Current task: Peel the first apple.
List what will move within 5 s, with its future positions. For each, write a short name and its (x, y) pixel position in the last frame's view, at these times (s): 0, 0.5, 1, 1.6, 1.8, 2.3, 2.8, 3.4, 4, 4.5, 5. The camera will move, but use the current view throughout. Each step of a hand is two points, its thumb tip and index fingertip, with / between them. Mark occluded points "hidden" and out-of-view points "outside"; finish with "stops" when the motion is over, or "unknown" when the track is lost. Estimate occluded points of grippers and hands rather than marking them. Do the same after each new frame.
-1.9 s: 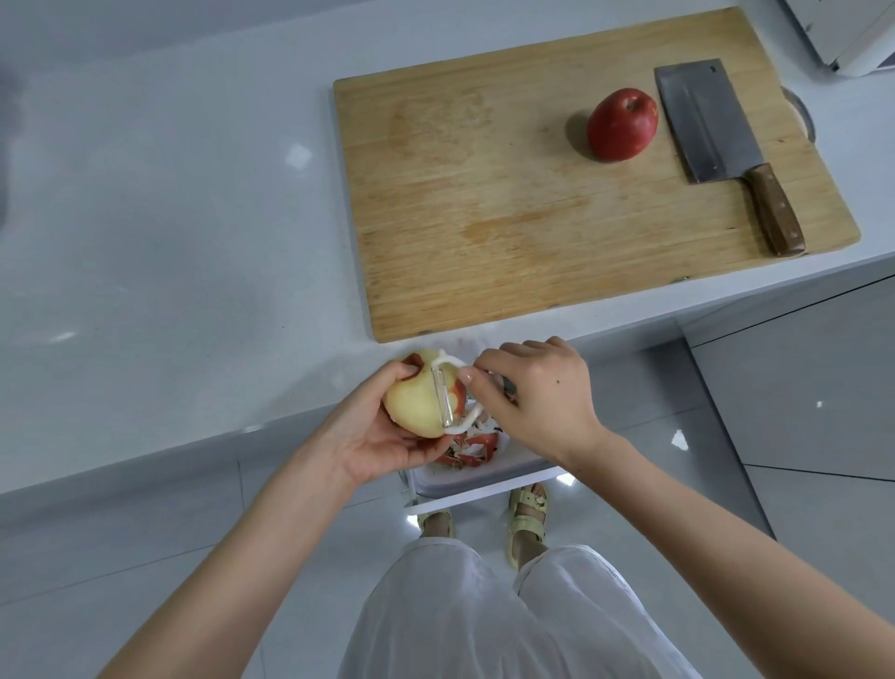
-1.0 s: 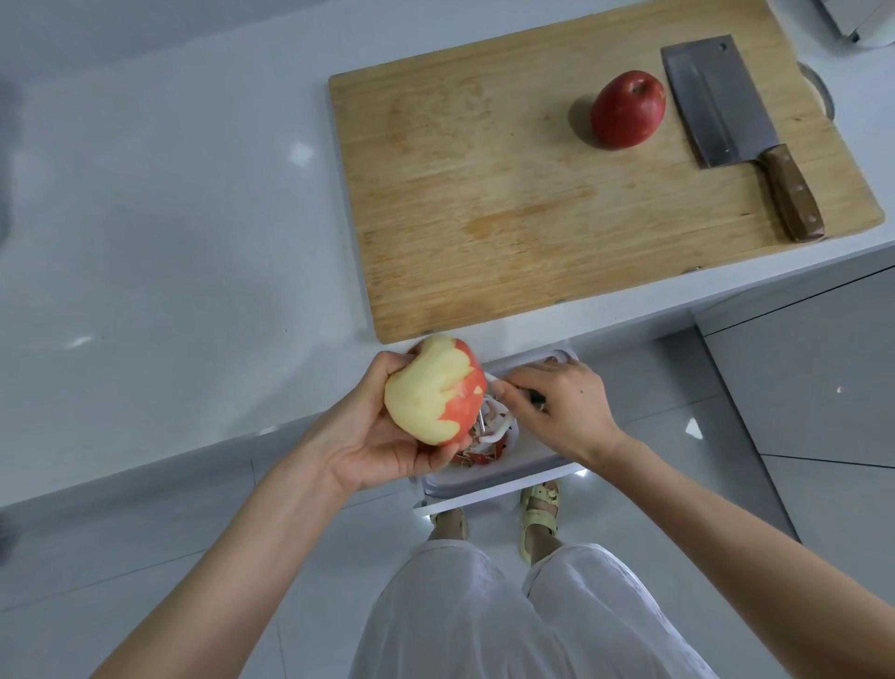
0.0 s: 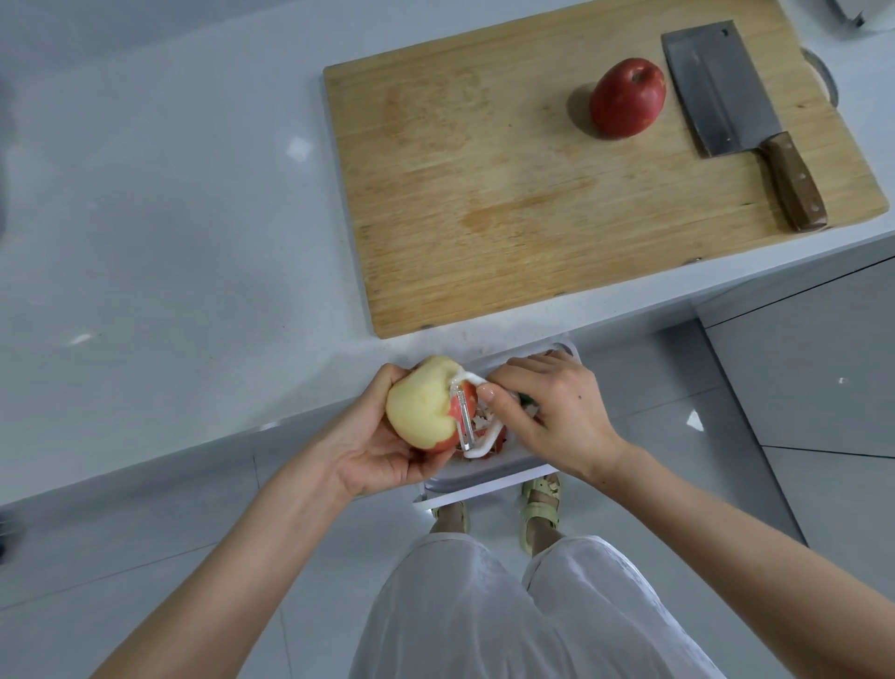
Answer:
partly peeled apple: (429, 403) (422, 392) (426, 395) (426, 415) (428, 421) (420, 422) (409, 395) (428, 416) (419, 423) (412, 399) (455, 392)
white peeler with green handle: (485, 412) (506, 420) (479, 385) (486, 403) (490, 408) (483, 409) (500, 419) (470, 404) (482, 403) (507, 408) (508, 417)
left hand: (430, 378)/(456, 406) (417, 369)/(454, 395) (427, 375)/(444, 380) (428, 387)/(448, 402) (433, 393)/(450, 409) (422, 395)/(432, 415) (406, 364)/(421, 382) (433, 383)/(451, 420) (425, 394)/(444, 427) (411, 370)/(430, 393) (448, 369)/(466, 379)
right hand: (482, 372)/(492, 399) (503, 385)/(537, 418) (479, 349)/(504, 386) (485, 359)/(496, 389) (491, 363)/(509, 399) (479, 380)/(500, 411) (500, 395)/(533, 429) (465, 365)/(481, 379) (476, 368)/(494, 393) (484, 402)/(533, 419) (483, 393)/(545, 417)

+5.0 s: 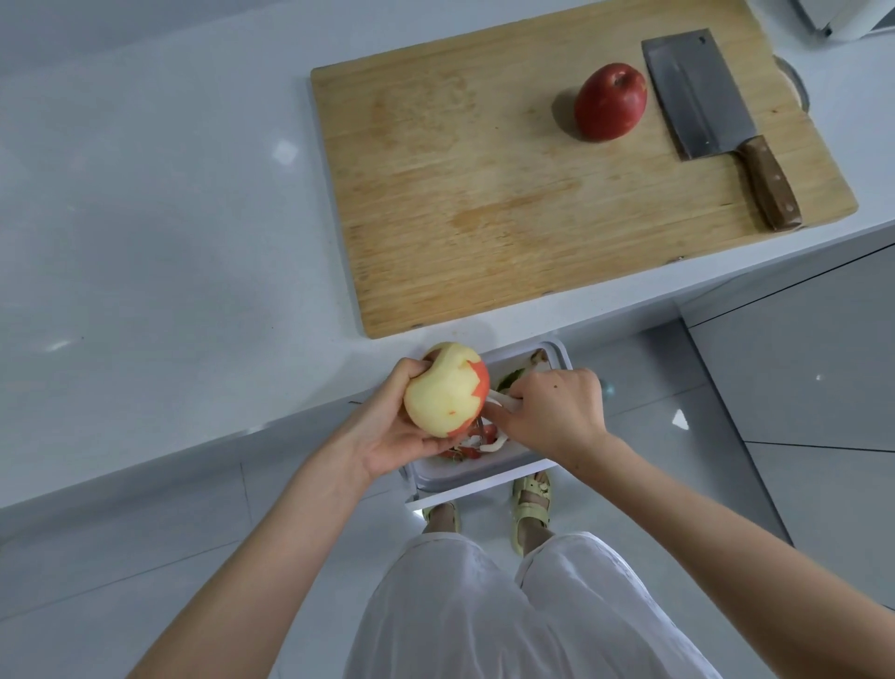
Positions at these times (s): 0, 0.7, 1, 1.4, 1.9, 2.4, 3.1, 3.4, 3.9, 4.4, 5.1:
partly peeled apple: (446, 391) (435, 383) (428, 382) (439, 397) (432, 400) (426, 414) (427, 404) (424, 407) (418, 391) (445, 408) (430, 378)
white peeler with green handle: (499, 414) (502, 414) (525, 398) (507, 386) (485, 388) (484, 396) (472, 395) (479, 395) (501, 396) (525, 409) (502, 408)
left hand: (439, 367)/(457, 378) (441, 364)/(469, 386) (420, 367)/(450, 385) (440, 374)/(451, 408) (429, 380)/(464, 420) (423, 396)/(457, 435) (426, 384)/(453, 411) (421, 386)/(446, 419) (409, 378)/(431, 388) (452, 402)/(433, 393) (416, 368)/(452, 398)
right hand: (474, 391)/(535, 414) (480, 394)/(526, 424) (501, 365)/(520, 412) (511, 362)/(512, 379) (484, 357)/(494, 366) (480, 368)/(480, 381) (473, 368)/(476, 376) (476, 368)/(477, 376) (499, 377)/(512, 401) (501, 405)/(514, 415) (512, 390)/(541, 424)

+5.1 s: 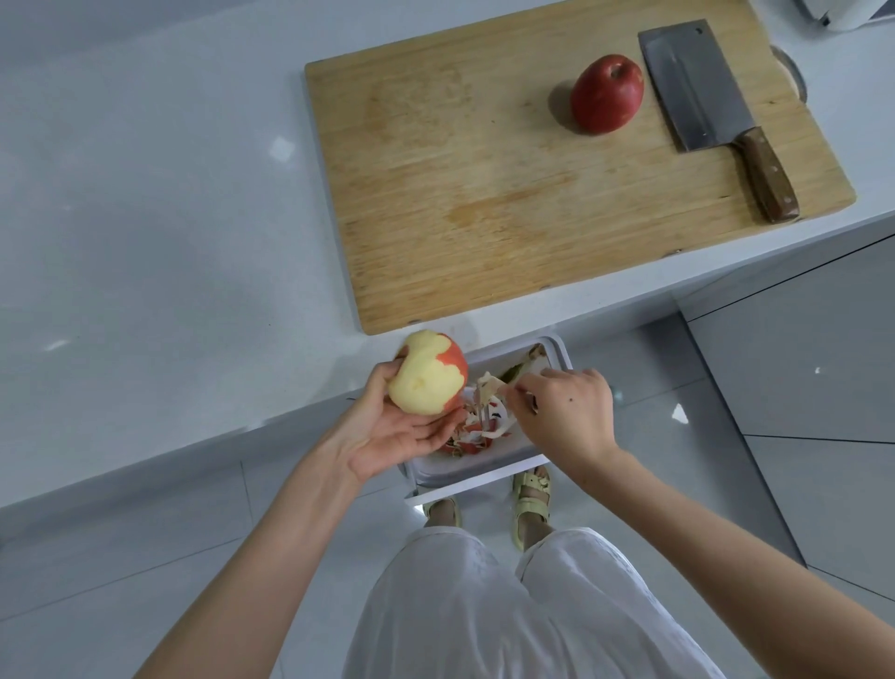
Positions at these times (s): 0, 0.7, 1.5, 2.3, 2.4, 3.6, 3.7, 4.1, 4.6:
partly peeled apple: (428, 374) (434, 373) (437, 388) (435, 393) (434, 394) (419, 380) (415, 377) stops
white peeler with green handle: (501, 403) (500, 396) (545, 384) (469, 384) (468, 385) (508, 357) (510, 371) (449, 381) (461, 387)
left hand: (413, 364)/(450, 393) (430, 374)/(463, 375) (437, 375)/(453, 393) (434, 377)/(458, 391) (433, 378)/(455, 393) (422, 389)/(446, 376) (415, 377)/(439, 375) (411, 361)/(438, 371) (412, 367)/(438, 379)
right hand: (510, 385)/(539, 419) (495, 371)/(532, 405) (533, 359)/(519, 387) (468, 352)/(478, 360) (469, 352)/(480, 364) (469, 378)/(481, 387) (476, 389)/(494, 391) (451, 355)/(461, 365) (467, 349)/(469, 365)

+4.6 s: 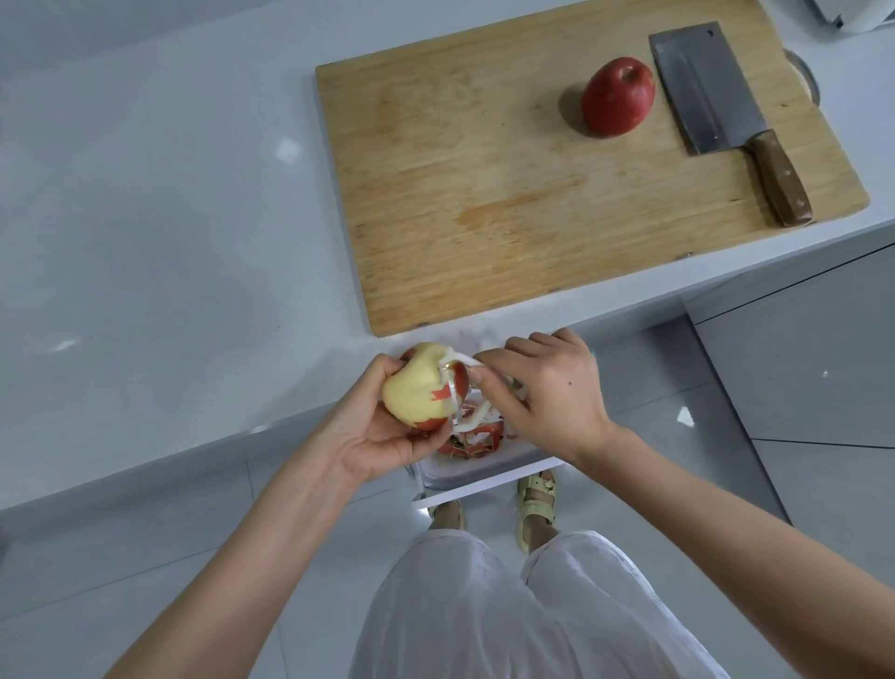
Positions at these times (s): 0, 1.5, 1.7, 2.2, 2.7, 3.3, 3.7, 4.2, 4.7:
white peeler with green handle: (471, 391) (447, 392) (452, 393) (472, 378) (484, 382) (495, 408) (466, 392) (492, 412) (512, 436)
left hand: (423, 370)/(448, 382) (416, 372)/(437, 385) (419, 371)/(439, 389) (421, 377)/(445, 393) (420, 372)/(446, 389) (418, 369)/(469, 389) (419, 381)/(451, 401) (423, 365)/(474, 402) (439, 375)/(440, 368)
right hand: (478, 353)/(480, 368) (458, 357)/(473, 379) (465, 357)/(477, 379) (478, 342)/(483, 371) (491, 345)/(495, 372) (493, 375)/(508, 414) (475, 354)/(494, 392) (492, 376)/(499, 402) (485, 409)/(488, 452)

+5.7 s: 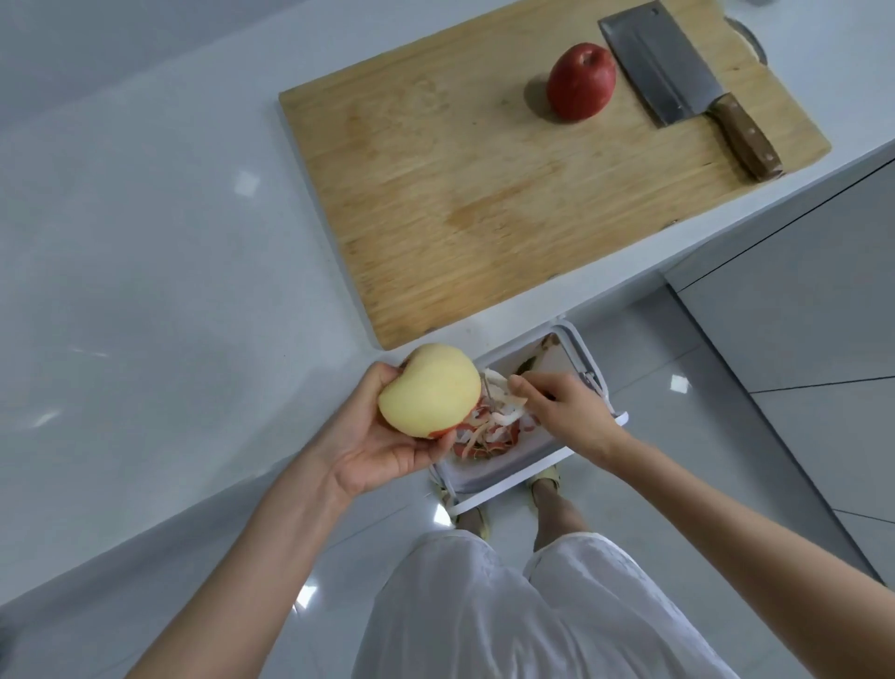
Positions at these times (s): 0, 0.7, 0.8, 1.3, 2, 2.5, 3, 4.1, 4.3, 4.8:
partly peeled apple: (431, 391) (470, 408) (469, 410) (461, 419) (453, 399) (457, 420) (465, 417) (438, 390) (441, 402) (457, 406)
white peeler with green handle: (509, 398) (537, 414) (541, 416) (513, 385) (523, 391) (494, 384) (504, 378) (510, 411) (499, 363) (536, 386)
left hand: (419, 376)/(459, 391) (474, 384)/(471, 387) (480, 394)/(477, 391) (482, 405)/(483, 390) (465, 383)/(470, 374) (461, 379)/(490, 410) (468, 372)/(497, 402) (446, 360)/(454, 367) (449, 370)/(459, 379) (466, 400)/(461, 375)
right hand: (507, 375)/(507, 407) (522, 382)/(510, 403) (522, 384)/(511, 412) (506, 352)/(507, 378) (512, 365)/(519, 394) (496, 342)/(495, 356) (506, 340)/(492, 367) (500, 363)/(499, 420) (470, 377)/(478, 372) (496, 408)/(509, 411)

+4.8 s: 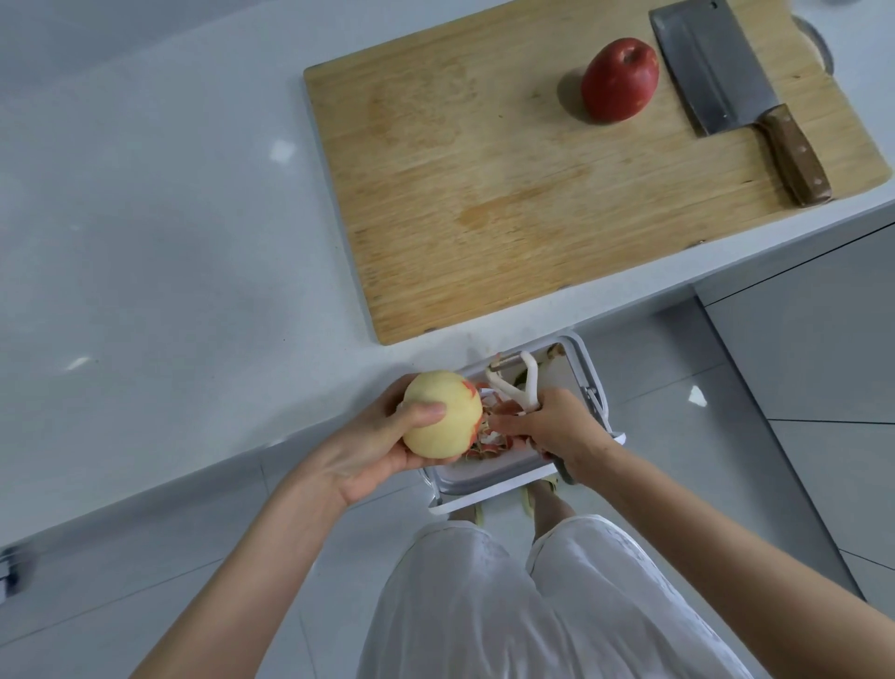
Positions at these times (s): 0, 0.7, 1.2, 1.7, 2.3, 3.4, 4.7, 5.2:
partly peeled apple: (442, 416) (437, 432) (449, 442) (440, 414) (440, 427) (441, 407) (445, 410) (446, 413)
white peeler with green handle: (530, 400) (497, 411) (491, 413) (508, 382) (492, 413) (513, 410) (510, 416) (488, 395)
left hand: (449, 413)/(452, 382) (460, 438)/(472, 411) (464, 440)/(484, 434) (449, 440)/(464, 382) (460, 431)/(473, 400) (449, 425)/(465, 374) (481, 431)/(451, 355) (481, 460)/(456, 388)
right hand: (486, 418)/(500, 422) (490, 398)/(488, 395) (480, 361)/(502, 389) (502, 351)/(505, 400) (486, 380)/(487, 429) (508, 384)/(529, 424) (499, 372)/(491, 429) (481, 346)/(516, 381)

